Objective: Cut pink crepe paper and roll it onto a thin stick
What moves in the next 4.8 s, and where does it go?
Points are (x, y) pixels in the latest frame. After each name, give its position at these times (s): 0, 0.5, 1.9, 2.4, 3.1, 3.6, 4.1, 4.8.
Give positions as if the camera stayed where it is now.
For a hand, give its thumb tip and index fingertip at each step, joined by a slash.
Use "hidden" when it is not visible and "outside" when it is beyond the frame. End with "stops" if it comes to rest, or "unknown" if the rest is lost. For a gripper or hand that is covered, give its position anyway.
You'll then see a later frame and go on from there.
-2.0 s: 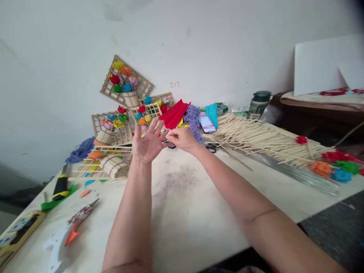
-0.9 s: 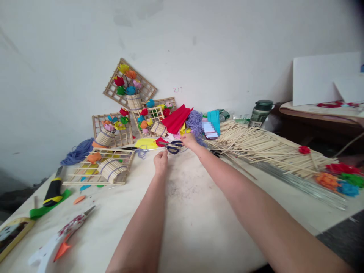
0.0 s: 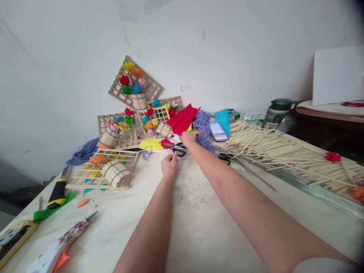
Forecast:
large folded pink crepe paper: (177, 138) (177, 138) (179, 134) (175, 136) (167, 142) stops
yellow crepe paper: (192, 130) (191, 124) (193, 123) (193, 123) (189, 127) (185, 126) (178, 134) (178, 134)
right hand: (183, 137)/(185, 137) (183, 133)/(186, 132) (186, 124)/(185, 125) unknown

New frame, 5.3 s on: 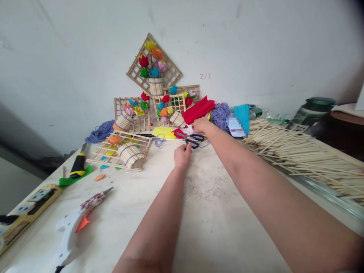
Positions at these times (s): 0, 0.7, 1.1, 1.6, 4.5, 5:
red crepe paper: (198, 110) (197, 108) (191, 112) (192, 112) (200, 110) (201, 109)
large folded pink crepe paper: (189, 130) (189, 130) (189, 130) (189, 130) (221, 116) (221, 116)
purple yarn bundle: (220, 117) (220, 117) (220, 117) (220, 117) (237, 108) (232, 110)
left hand: (190, 144)/(190, 152) (190, 144)/(190, 152) (190, 144)/(191, 152) (190, 144)/(190, 152) (207, 123)/(203, 122) (206, 124)/(207, 122)
right hand: (194, 128)/(194, 127) (197, 119)/(196, 118) (197, 112)/(194, 111) (199, 112)/(196, 111) (220, 120)/(221, 112) (212, 124)/(219, 114)

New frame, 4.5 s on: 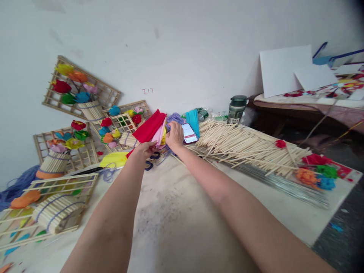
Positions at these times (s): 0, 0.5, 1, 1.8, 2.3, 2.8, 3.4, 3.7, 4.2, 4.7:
large folded pink crepe paper: (159, 134) (160, 134) (163, 122) (126, 108) (150, 123) (156, 129) (150, 129) stops
purple yarn bundle: (175, 121) (175, 122) (175, 123) (172, 124) (170, 126) (172, 133) (171, 127) (171, 129) (166, 127) (164, 128)
left hand: (158, 139)/(154, 139) (159, 140)/(158, 138) (157, 134)/(154, 131) (119, 130)/(112, 125) (141, 141)/(141, 129) (148, 146)/(152, 135) (168, 141)/(174, 136) (171, 141)/(173, 139) (165, 143)/(164, 133) (160, 142)/(163, 135)
right hand: (168, 134)/(167, 125) (164, 138)/(168, 126) (165, 138)/(168, 128) (169, 140)/(165, 133) (166, 142)/(160, 140) (178, 131)/(179, 130) (170, 146)/(169, 142) (183, 132)/(181, 132) (183, 136)/(181, 134) (174, 136)/(172, 137)

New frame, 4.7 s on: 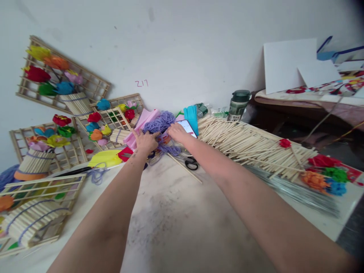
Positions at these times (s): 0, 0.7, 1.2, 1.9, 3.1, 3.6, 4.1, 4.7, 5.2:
notched pink crepe paper sheet: (179, 119) (179, 119) (179, 119) (178, 119) (169, 110) (169, 97) (148, 131) (95, 217) (105, 226)
purple yarn bundle: (160, 124) (162, 124) (160, 125) (158, 124) (157, 123) (159, 128) (156, 152) stops
left hand: (155, 140)/(159, 132) (158, 138)/(160, 138) (158, 142)/(158, 141) (161, 149)/(157, 132) (168, 144)/(155, 129) (168, 146)/(163, 137) (136, 158)/(136, 155) (93, 205)/(95, 198) (104, 221)/(111, 206)
right hand: (170, 133)/(169, 135) (171, 133)/(169, 134) (168, 134)/(167, 133) (169, 131)/(168, 132) (168, 105)/(168, 108) (166, 81)/(167, 85) unknown

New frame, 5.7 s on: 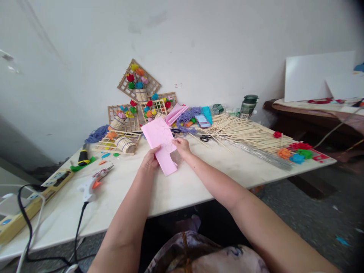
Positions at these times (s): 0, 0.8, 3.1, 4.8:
notched pink crepe paper sheet: (160, 143) (151, 135) (138, 137) (166, 143)
left hand: (162, 146)/(163, 141) (154, 141)/(150, 141) (144, 141)/(143, 140) (164, 143)/(164, 143)

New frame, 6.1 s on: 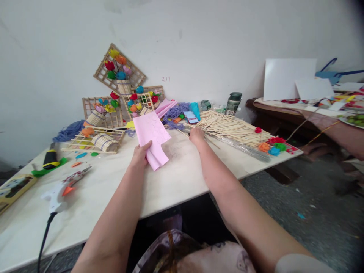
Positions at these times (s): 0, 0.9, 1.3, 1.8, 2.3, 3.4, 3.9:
notched pink crepe paper sheet: (152, 138) (152, 139) (152, 138) (149, 138) (149, 138) (142, 134) (141, 136)
black scissors: (189, 133) (186, 132) (186, 130) (188, 123) (192, 129) (166, 144) (165, 147)
left hand: (153, 142)/(151, 140) (152, 142)/(150, 140) (152, 142)/(150, 140) (151, 142)/(149, 140) (151, 141)/(149, 140) (144, 140)/(141, 138) (144, 140)/(141, 138)
right hand: (191, 135)/(191, 133) (189, 130)/(187, 131) (187, 130)/(187, 131) (188, 124)/(189, 124) (193, 125)/(193, 126) (162, 148)/(167, 144) (170, 151)/(169, 148)

